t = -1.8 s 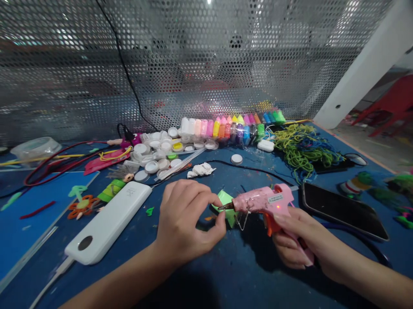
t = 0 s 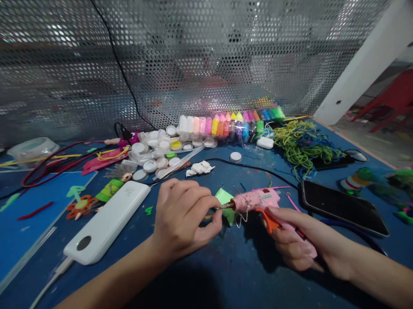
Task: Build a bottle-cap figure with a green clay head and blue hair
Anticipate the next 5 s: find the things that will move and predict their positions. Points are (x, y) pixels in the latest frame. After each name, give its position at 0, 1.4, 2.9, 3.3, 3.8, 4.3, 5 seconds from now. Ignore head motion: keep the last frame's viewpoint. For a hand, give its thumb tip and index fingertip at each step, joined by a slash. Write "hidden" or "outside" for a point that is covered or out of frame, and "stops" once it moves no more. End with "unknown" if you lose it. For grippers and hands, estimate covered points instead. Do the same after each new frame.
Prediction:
pink hot glue gun: (261, 203) (242, 140) (243, 149) stops
tangled bundle of green and blue yarn: (303, 144) (303, 144) (303, 144) (303, 144) (302, 139) (314, 85) (272, 136)
left hand: (215, 205)/(218, 208) (248, 264)/(243, 264) (245, 235)/(245, 237) (246, 238)/(246, 242) (246, 238)/(247, 239) (244, 238)/(245, 239) (251, 246)/(244, 255)
right hand: (265, 210)/(295, 239) (243, 149)/(243, 146) (336, 174)/(333, 177) (260, 211)/(250, 209) (291, 136)/(293, 126) (307, 83)/(307, 77) (361, 228)/(371, 190)

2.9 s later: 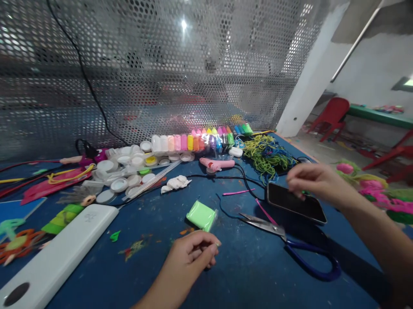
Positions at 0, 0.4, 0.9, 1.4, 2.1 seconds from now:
tangled bundle of green and blue yarn: (266, 155) (266, 155) (264, 152) (265, 112) (238, 152)
left hand: (219, 246)/(220, 248) (220, 248)/(222, 253) (220, 248)/(221, 250) (219, 249)/(220, 251) (224, 256)/(219, 266)
right hand: (284, 180)/(284, 182) (235, 220)/(226, 220) (256, 150)/(258, 141) (261, 110)/(262, 105) (311, 222)/(311, 190)

